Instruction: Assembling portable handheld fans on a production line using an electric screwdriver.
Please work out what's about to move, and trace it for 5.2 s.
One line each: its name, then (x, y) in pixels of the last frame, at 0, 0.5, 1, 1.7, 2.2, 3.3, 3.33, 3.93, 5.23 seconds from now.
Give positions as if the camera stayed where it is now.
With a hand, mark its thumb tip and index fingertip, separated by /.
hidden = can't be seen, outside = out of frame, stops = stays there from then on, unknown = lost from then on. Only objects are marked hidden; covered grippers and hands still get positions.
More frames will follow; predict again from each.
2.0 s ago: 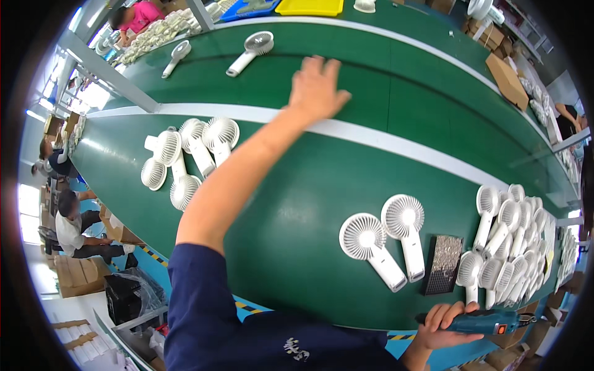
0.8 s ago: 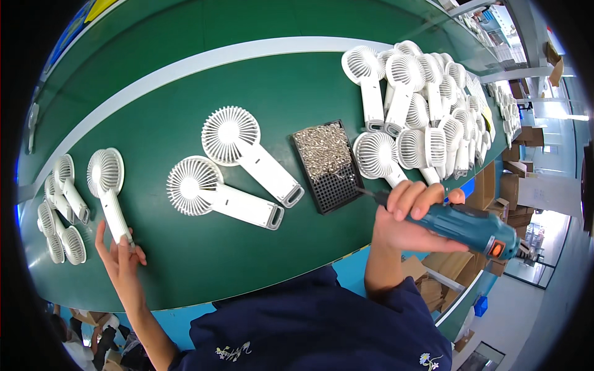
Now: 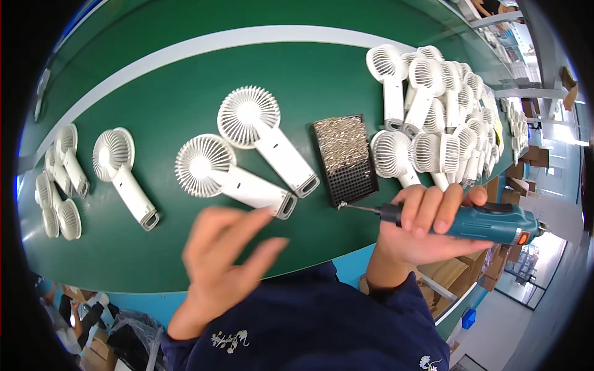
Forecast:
teal electric screwdriver: (464, 221) (449, 226) (448, 223) (420, 255) (401, 241) (379, 245) (379, 248) (377, 246) (423, 208)
white handheld fan: (232, 180) (232, 180) (232, 180) (225, 177) (217, 176) stops
left hand: (265, 238)/(258, 212) (314, 226)/(313, 213) (308, 227)/(307, 214) (290, 212)/(293, 196) (283, 207)/(283, 191) (279, 200)/(279, 190) (279, 200)/(279, 190) (281, 201)/(279, 192) (279, 206)/(285, 185)
right hand: (492, 246)/(484, 193) (480, 248)/(458, 192) (477, 248)/(449, 190) (436, 298)/(398, 209) (423, 293)/(366, 188) (369, 261)/(331, 206) (371, 262)/(330, 206) (409, 290)/(329, 201) (450, 253)/(395, 161)

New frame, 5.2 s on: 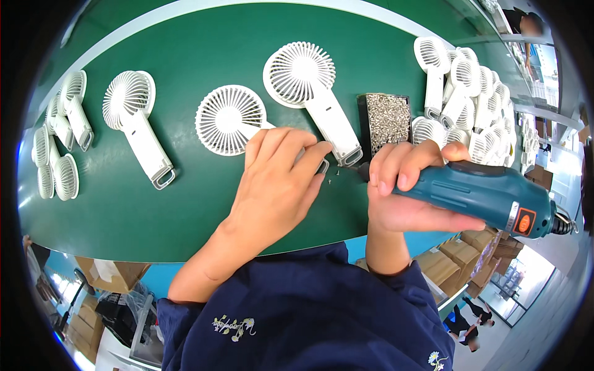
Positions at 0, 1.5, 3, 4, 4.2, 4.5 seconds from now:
teal electric screwdriver: (469, 193) (460, 250) (344, 299) (384, 166) (361, 173) (355, 180)
white handheld fan: (251, 133) (258, 134) (260, 124) (256, 155) (256, 146) (242, 169)
left hand: (314, 175)/(328, 152) (313, 203)/(315, 188) (303, 192)/(315, 173) (277, 248)/(267, 230) (278, 221)/(271, 153) (294, 228)/(295, 176)
right hand: (481, 240)/(455, 145) (472, 280)/(446, 222) (381, 295)/(376, 244) (334, 193)/(333, 170) (330, 198)/(322, 180) (326, 209)/(313, 193)

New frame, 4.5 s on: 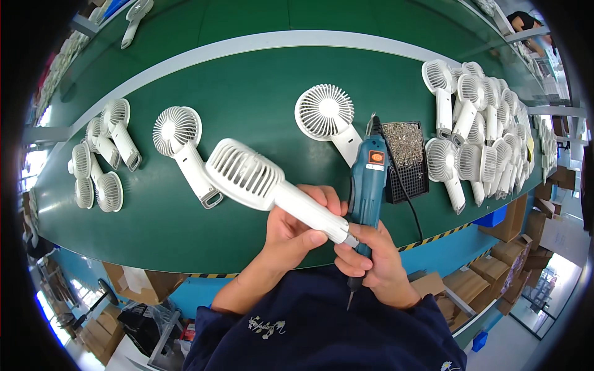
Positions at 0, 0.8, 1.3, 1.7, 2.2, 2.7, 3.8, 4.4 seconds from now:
teal electric screwdriver: (367, 197) (397, 253) (343, 203) (271, 169) (300, 254) stops
white handheld fan: (281, 193) (263, 202) (228, 194) (218, 226) (445, 177) (521, 143) hidden hidden
white handheld fan: (340, 133) (340, 133) (340, 133) (340, 133) (340, 133) (336, 134) (357, 148) (374, 160)
left hand: (324, 240)/(324, 198) (278, 197)/(297, 194) (236, 186)/(246, 183) (237, 240)/(272, 205) (368, 212)/(359, 151) (327, 165)/(352, 141) (357, 171)/(395, 145) (359, 182)/(401, 155)
right hand: (351, 226)/(341, 213) (325, 252)/(342, 233) (308, 243)/(320, 205) (289, 247)/(286, 202) (417, 216)/(444, 189) (515, 146)/(520, 150) (404, 187)/(408, 189) (422, 207)/(422, 204)

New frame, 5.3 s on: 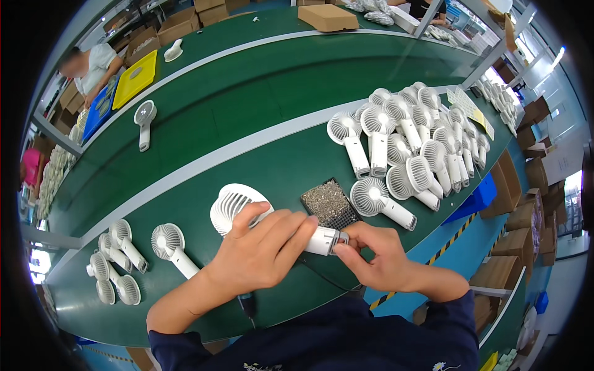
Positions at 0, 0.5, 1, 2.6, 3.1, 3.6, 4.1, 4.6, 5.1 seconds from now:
teal electric screwdriver: (247, 301) (247, 301) (247, 301) (241, 265) (393, 249) (364, 231) (376, 242) (347, 237) (351, 247)
white handheld fan: (277, 227) (459, 117) (454, 99) hidden hidden hidden hidden hidden hidden
white handheld fan: (176, 253) (176, 253) (176, 253) (176, 253) (176, 253) (176, 253) (176, 253) (208, 258) (217, 258)
white handheld fan: (145, 123) (145, 123) (145, 123) (145, 123) (176, 102) (207, 197) (242, 238) stops
left hand: (294, 242)/(308, 221) (235, 255)/(224, 228) outside (84, 192)/(84, 176) (187, 120)/(177, 103) (206, 215)/(204, 200) (221, 287)/(192, 254) (276, 279)/(273, 252) (299, 293)/(288, 270)
right hand: (336, 250)/(341, 245) (474, 158)/(465, 167) (460, 105)/(459, 105) (242, 272)/(243, 223) (405, 245)/(358, 232) (408, 224)/(383, 180) (430, 264)/(445, 198) (407, 241)/(357, 217) (417, 235)/(370, 224)

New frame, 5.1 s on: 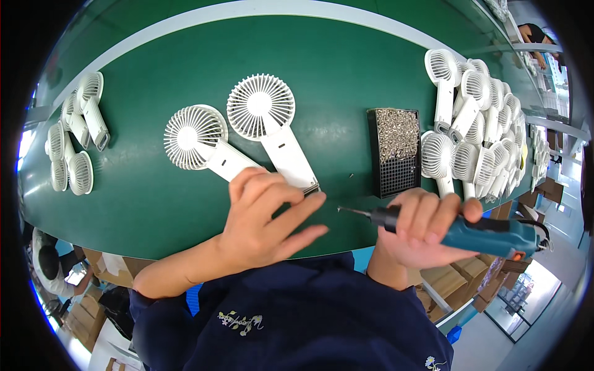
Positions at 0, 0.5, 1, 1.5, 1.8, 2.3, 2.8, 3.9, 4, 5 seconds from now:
teal electric screwdriver: (459, 232) (457, 234) (461, 255) (438, 257) (433, 247) (441, 254) (457, 220) (431, 282) (430, 283) (464, 240)
left hand: (311, 233)/(314, 200) (315, 226)/(314, 219) (333, 227)/(344, 191) (303, 203)/(314, 167) (303, 203)/(312, 167) (302, 204)/(314, 167) (304, 201)/(315, 175) (306, 211)/(318, 181) (303, 208)/(317, 172) (300, 201)/(312, 164)
right hand: (490, 243)/(474, 209) (490, 236)/(464, 220) (481, 267)/(452, 237) (439, 255)/(422, 224) (432, 238)/(408, 212) (456, 252)/(433, 225) (470, 257)/(452, 182) (428, 278)/(426, 253) (420, 280)/(422, 254) (499, 272)/(470, 202)

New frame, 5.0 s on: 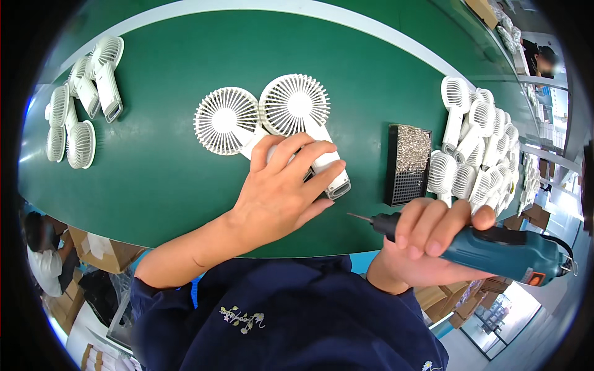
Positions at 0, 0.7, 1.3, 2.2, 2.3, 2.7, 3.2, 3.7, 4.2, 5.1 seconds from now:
teal electric screwdriver: (473, 247) (222, 191) (271, 276) (305, 236) (314, 227) (324, 216) (373, 253) (437, 295) (497, 222) (489, 215)
white handheld fan: (249, 138) (249, 138) (249, 138) (249, 138) (249, 138) (249, 138) (249, 138) (249, 138) (310, 157) (344, 165)
white handheld fan: (310, 133) (330, 136) (356, 128) (514, 214) (519, 196) (513, 153) hidden hidden hidden hidden
left hand: (320, 203)/(340, 169) (250, 245)/(249, 233) (261, 283)/(271, 264) (283, 258)/(282, 237) (286, 253)/(285, 235) (283, 247)/(278, 233) (350, 258)/(348, 237) (375, 286)/(429, 249) (333, 197)/(347, 146) (366, 194)/(380, 160)
right hand: (498, 275)/(484, 216) (402, 215)/(408, 176) (384, 164)/(347, 155) (507, 219)/(503, 213) (512, 201)/(508, 196) (513, 155)/(508, 155) (476, 232)/(475, 224) (383, 267)/(421, 241) (490, 244)/(508, 198) (483, 241)/(499, 188)

